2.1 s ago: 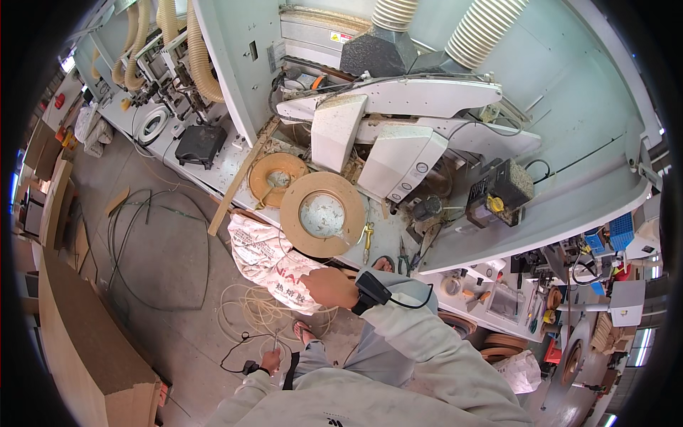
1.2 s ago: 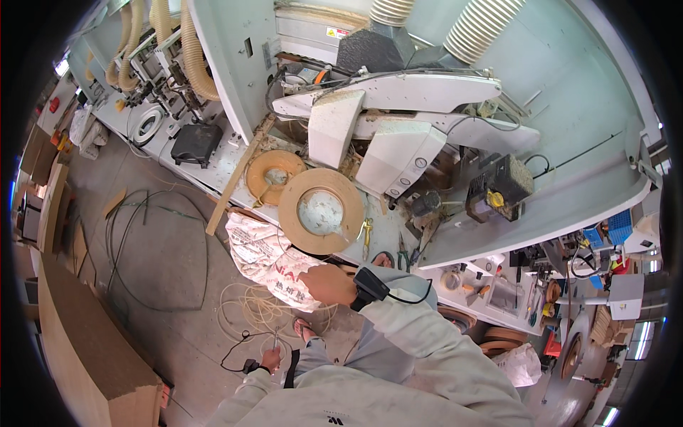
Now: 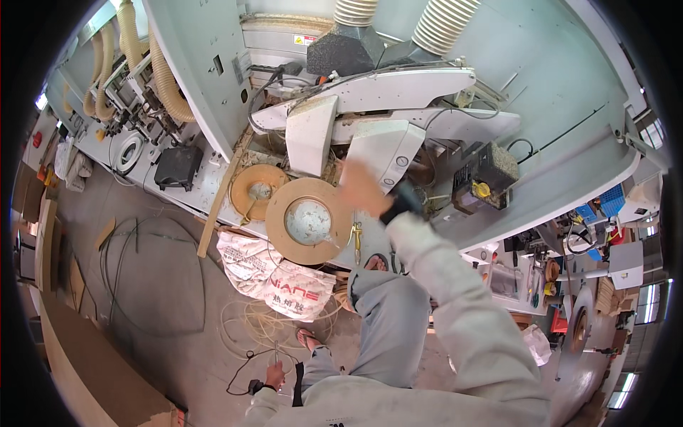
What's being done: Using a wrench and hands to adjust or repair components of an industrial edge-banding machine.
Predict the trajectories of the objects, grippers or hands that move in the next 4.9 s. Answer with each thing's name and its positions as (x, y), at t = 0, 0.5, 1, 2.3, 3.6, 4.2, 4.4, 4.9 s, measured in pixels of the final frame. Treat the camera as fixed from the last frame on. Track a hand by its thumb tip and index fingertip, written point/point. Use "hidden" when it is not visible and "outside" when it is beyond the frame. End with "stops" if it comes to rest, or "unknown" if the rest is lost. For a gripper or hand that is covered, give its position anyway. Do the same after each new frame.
right hand: (343, 190)/(344, 172) (409, 123)/(412, 92) (407, 127)/(413, 92) (406, 129)/(414, 94) unknown

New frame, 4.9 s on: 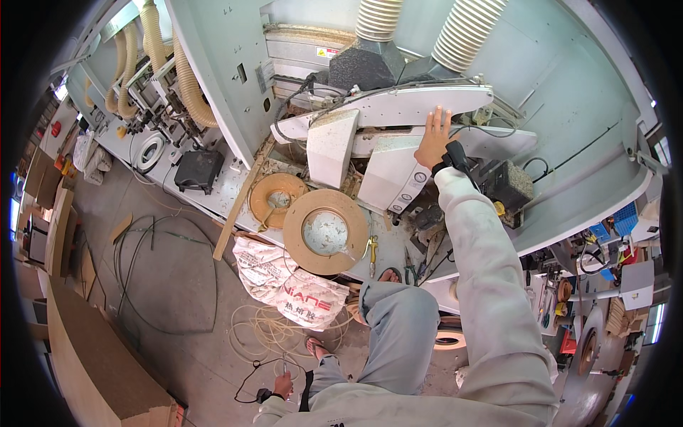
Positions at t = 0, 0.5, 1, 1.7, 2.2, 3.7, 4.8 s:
large silver combination wrench: (285, 368) (284, 368) (285, 364) (272, 377) (268, 383) (282, 367) (288, 363)
left hand: (288, 370)/(291, 380) (288, 370)/(292, 381) (289, 365)/(291, 377) (278, 374)/(280, 385) (271, 384)/(274, 393) (285, 368)/(286, 378) (291, 366)/(292, 376)
right hand: (424, 148)/(433, 113) (417, 155)/(424, 128) (336, 277)/(336, 274) (357, 217)/(356, 217) (434, 181)/(435, 175) (286, 320)/(290, 312) (306, 287)/(305, 286)

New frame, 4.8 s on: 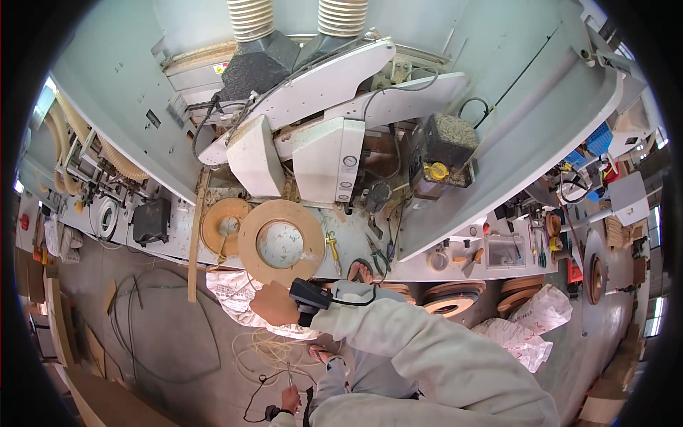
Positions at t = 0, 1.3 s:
left hand: (294, 383)/(298, 392) (281, 381)/(280, 389)
right hand: (267, 311)/(266, 310) (242, 302)/(248, 294)

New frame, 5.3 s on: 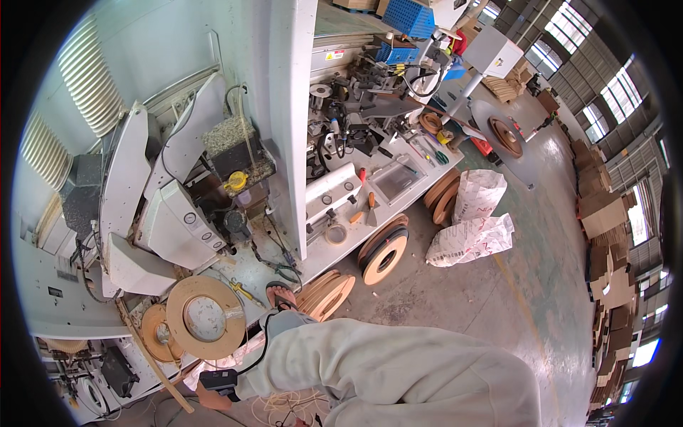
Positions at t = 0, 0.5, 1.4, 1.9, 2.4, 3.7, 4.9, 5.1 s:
large silver combination wrench: hidden hidden outside hidden (98, 308) (266, 343) (304, 386) (303, 379)
slimmer shiny chrome wrench: hidden hidden hidden hidden hidden (282, 352) (324, 374) (309, 376)
left hand: (276, 407)/(283, 412) (291, 412)/(298, 413) outside unknown
right hand: (216, 406)/(215, 397) (221, 395)/(221, 389) (243, 312)/(232, 297) (524, 163)/(525, 152) (170, 322)/(173, 304) (302, 366)/(318, 364) (318, 364)/(338, 376) (311, 364)/(333, 375)

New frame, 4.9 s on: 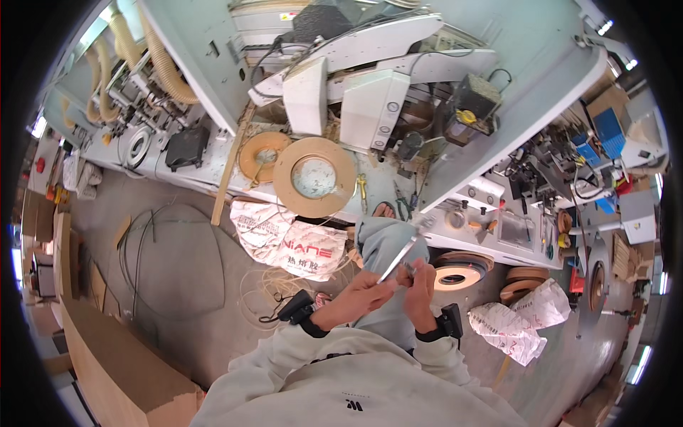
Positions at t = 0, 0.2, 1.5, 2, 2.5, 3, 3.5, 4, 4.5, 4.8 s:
large silver combination wrench: (398, 259) (401, 255) (371, 256) (363, 251) (371, 255) (354, 243) (351, 236) (359, 240) (364, 233) (352, 229)
slimmer shiny chrome wrench: (410, 269) (395, 263) (385, 244) (365, 276) (365, 276) (360, 267) (359, 259) (359, 242) (361, 234) (344, 247)
left hand: (392, 278)/(370, 301) (393, 280)/(373, 303) (374, 266)/(381, 286) (361, 264)/(353, 291) (364, 261)/(364, 283) (347, 250)/(352, 276) (346, 246)/(349, 271) (358, 259)/(349, 270) (366, 253)/(364, 263) (352, 241)/(359, 255)
right hand: (420, 256)/(411, 282) (410, 253)/(408, 279) (401, 252)/(392, 266) (380, 274)/(385, 284) (378, 278)/(383, 281) (391, 260)/(379, 264) (391, 264)/(387, 278) (387, 261)/(384, 275) (385, 257)/(380, 269) (389, 259)/(387, 250)

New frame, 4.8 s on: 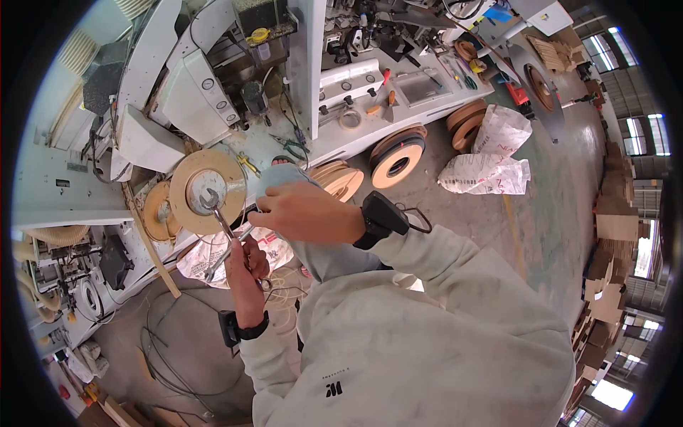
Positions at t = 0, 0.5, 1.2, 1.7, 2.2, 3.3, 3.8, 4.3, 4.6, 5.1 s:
large silver combination wrench: (226, 228) (212, 232) (176, 256) (182, 255) (184, 251) (195, 248) (199, 245) (216, 217) (224, 213) (223, 224)
slimmer shiny chrome wrench: (227, 252) (222, 251) (195, 267) (199, 266) (203, 264) (211, 266) (218, 262) (222, 182) (231, 179) (229, 194)
left hand: (235, 238)/(252, 243) (218, 237)/(237, 239) (184, 258)/(205, 259) (190, 257)/(210, 260) (195, 254)/(213, 256) (208, 250)/(222, 258) (214, 244)/(229, 252) (228, 207)/(239, 215) (235, 207)/(237, 215) (236, 213)/(237, 223)
right hand: (275, 226)/(266, 220) (270, 237)/(260, 230) (224, 261)/(238, 251) (225, 265)/(234, 264) (227, 257)/(231, 257) (253, 263)/(251, 249) (253, 263)/(254, 249) (248, 231)/(253, 235) (250, 223)/(257, 232) (246, 239)/(244, 237)

